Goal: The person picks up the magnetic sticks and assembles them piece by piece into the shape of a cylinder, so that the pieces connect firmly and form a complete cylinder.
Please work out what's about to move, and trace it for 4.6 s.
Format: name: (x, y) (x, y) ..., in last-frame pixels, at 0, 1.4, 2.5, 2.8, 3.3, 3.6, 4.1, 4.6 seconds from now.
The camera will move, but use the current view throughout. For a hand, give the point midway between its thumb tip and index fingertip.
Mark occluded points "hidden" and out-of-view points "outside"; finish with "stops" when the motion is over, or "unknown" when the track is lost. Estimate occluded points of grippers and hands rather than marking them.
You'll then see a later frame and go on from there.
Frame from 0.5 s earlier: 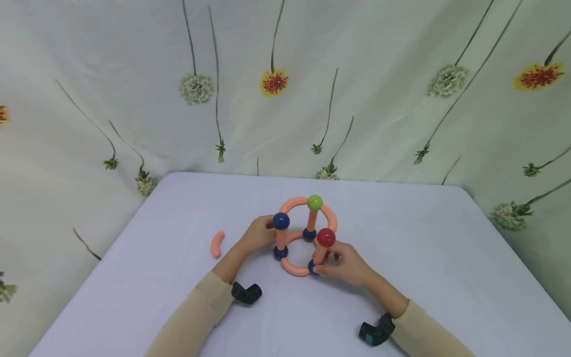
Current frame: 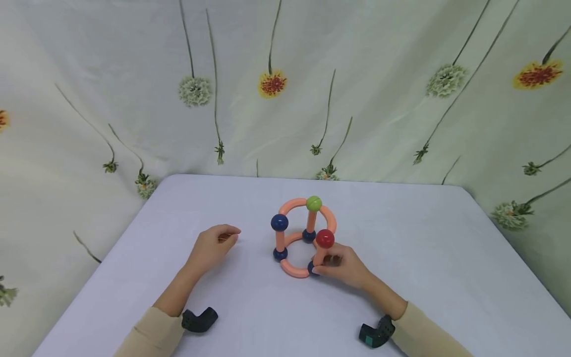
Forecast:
curved salmon-pink magnetic stick: hidden (238, 247) (281, 260) (291, 254) (291, 248) (291, 245) (296, 242) (297, 243)
left hand: (227, 234) (228, 243) (274, 258) (281, 250) (283, 244) (288, 240) stops

